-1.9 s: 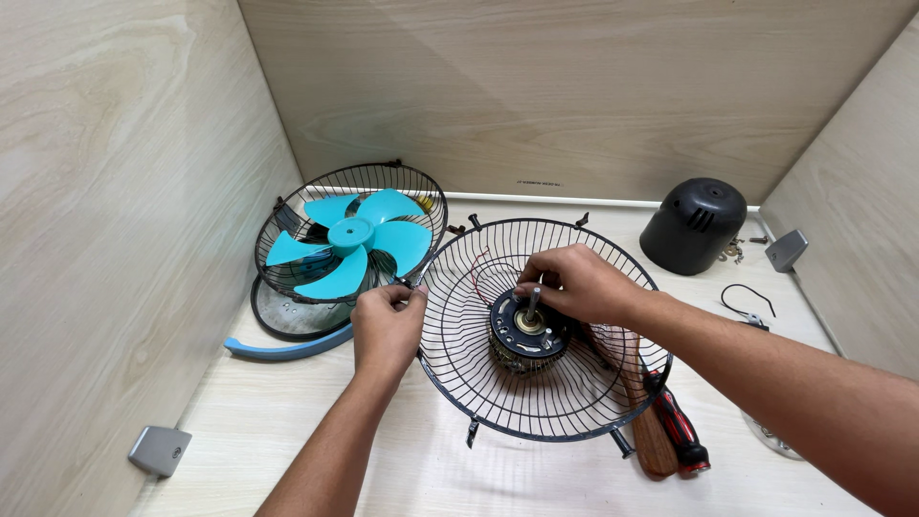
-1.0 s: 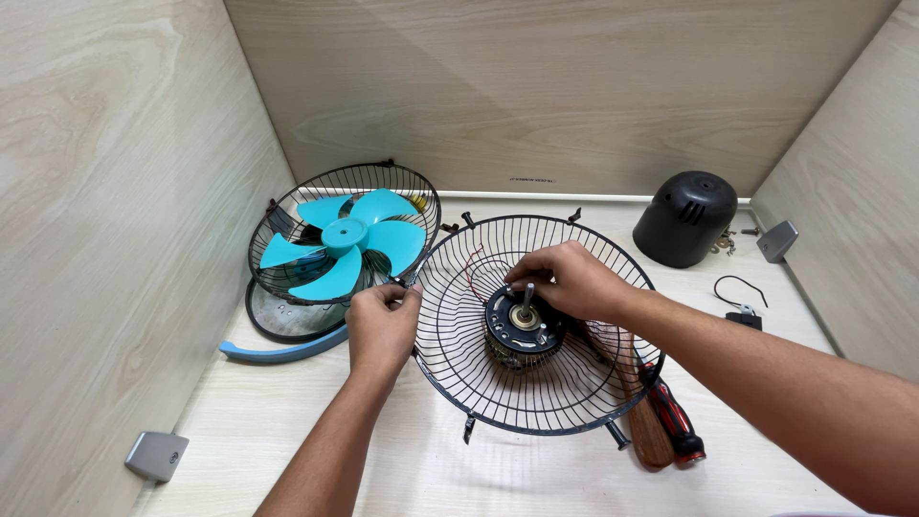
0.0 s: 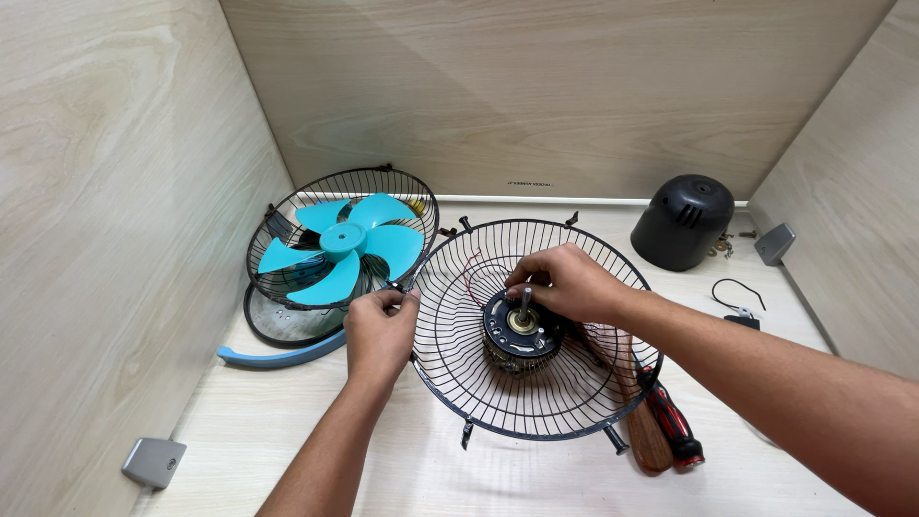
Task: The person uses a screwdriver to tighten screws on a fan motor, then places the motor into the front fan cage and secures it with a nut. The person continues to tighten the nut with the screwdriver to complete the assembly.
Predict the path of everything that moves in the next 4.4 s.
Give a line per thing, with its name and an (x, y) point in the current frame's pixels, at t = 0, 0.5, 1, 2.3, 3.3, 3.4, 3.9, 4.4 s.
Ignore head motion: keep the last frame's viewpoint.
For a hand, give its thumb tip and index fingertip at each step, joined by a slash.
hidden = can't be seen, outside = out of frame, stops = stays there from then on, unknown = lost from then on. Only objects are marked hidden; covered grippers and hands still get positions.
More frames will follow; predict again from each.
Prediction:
left hand: (415, 295)/(412, 307) (415, 294)/(411, 308) (414, 294)/(412, 307) (424, 322)/(405, 314) (452, 301)/(435, 273) (492, 310)/(462, 261) (535, 315)/(522, 293) (531, 319)/(498, 278)
right hand: (514, 293)/(509, 288) (509, 296)/(511, 290) (511, 297)/(513, 291) (508, 290)/(508, 278) (539, 283)/(538, 262) (554, 283)/(554, 263) (588, 340)/(590, 320) (599, 333)/(595, 319)

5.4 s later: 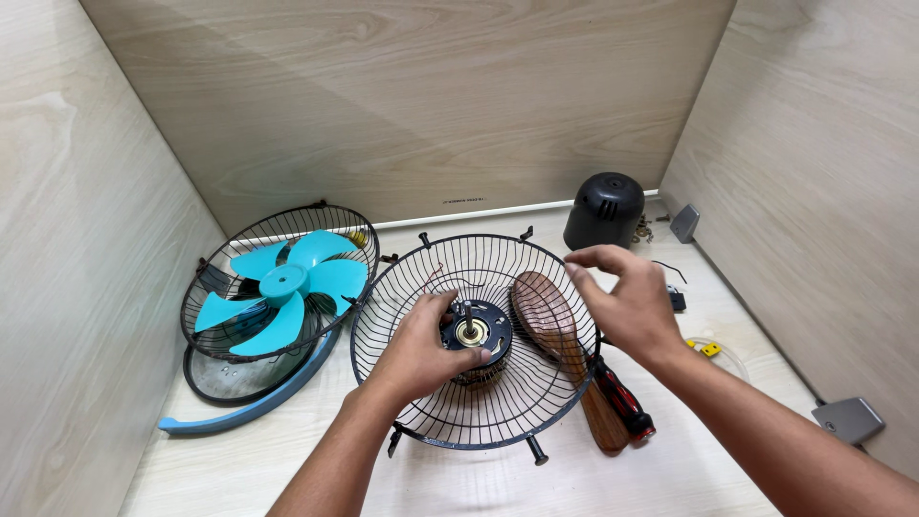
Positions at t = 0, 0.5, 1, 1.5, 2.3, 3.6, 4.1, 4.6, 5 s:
red and black screwdriver: (617, 395) (617, 395) (620, 386) (652, 246) (528, 219) (462, 260) stops
left hand: (491, 361)/(451, 299) (492, 345)/(453, 296) (488, 348)/(455, 297) (494, 343)/(461, 298) (483, 353)/(475, 336) (482, 353)/(474, 342) (481, 355)/(473, 342) (479, 359)/(470, 351) (479, 360)/(469, 351)
right hand: (571, 270)/(568, 260) (625, 369)/(620, 347) (615, 399)/(625, 381) (638, 250)/(647, 236) (526, 220)/(553, 141) (467, 257)/(476, 189) (459, 245)/(471, 190) (450, 252)/(473, 196) (449, 250)/(474, 195)

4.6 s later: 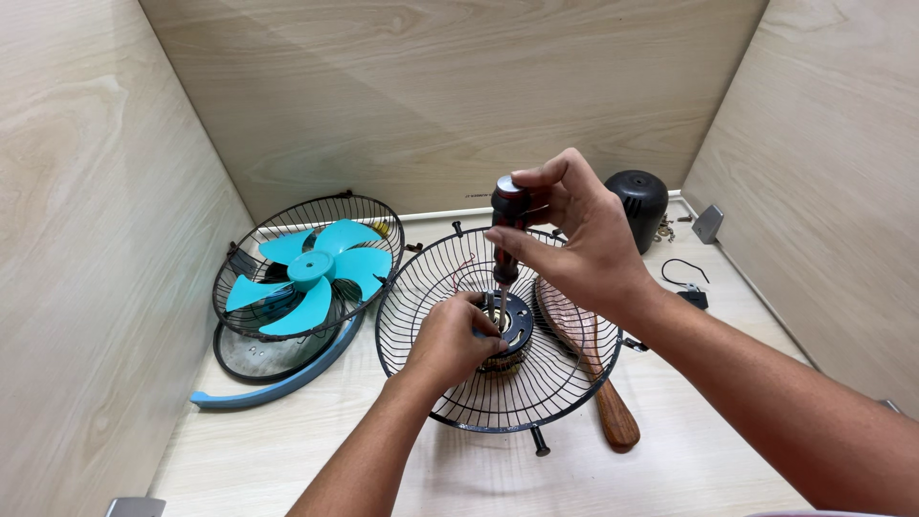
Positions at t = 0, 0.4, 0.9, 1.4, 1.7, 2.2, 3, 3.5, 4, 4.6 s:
right hand: (491, 238)/(517, 185) (491, 236)/(517, 184) (493, 239)/(510, 181) (508, 223)/(527, 184) (496, 237)/(525, 185) (494, 228)/(516, 184) (496, 230)/(519, 180) (487, 239)/(514, 188) (499, 232)/(515, 190) (490, 241)/(510, 189)

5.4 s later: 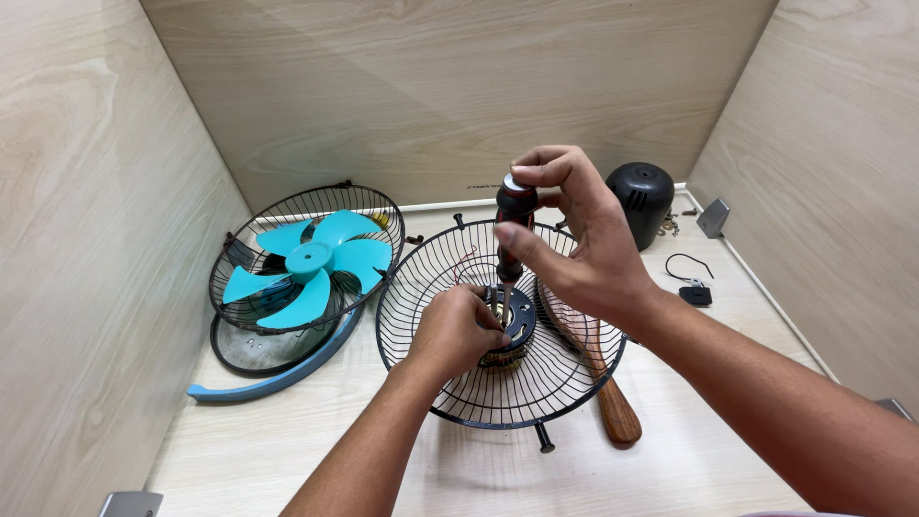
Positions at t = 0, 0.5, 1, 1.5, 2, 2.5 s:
right hand: (496, 241)/(520, 186) (505, 232)/(521, 181) (494, 240)/(516, 186) (511, 218)/(526, 184) (505, 234)/(517, 181) (495, 241)/(518, 186)

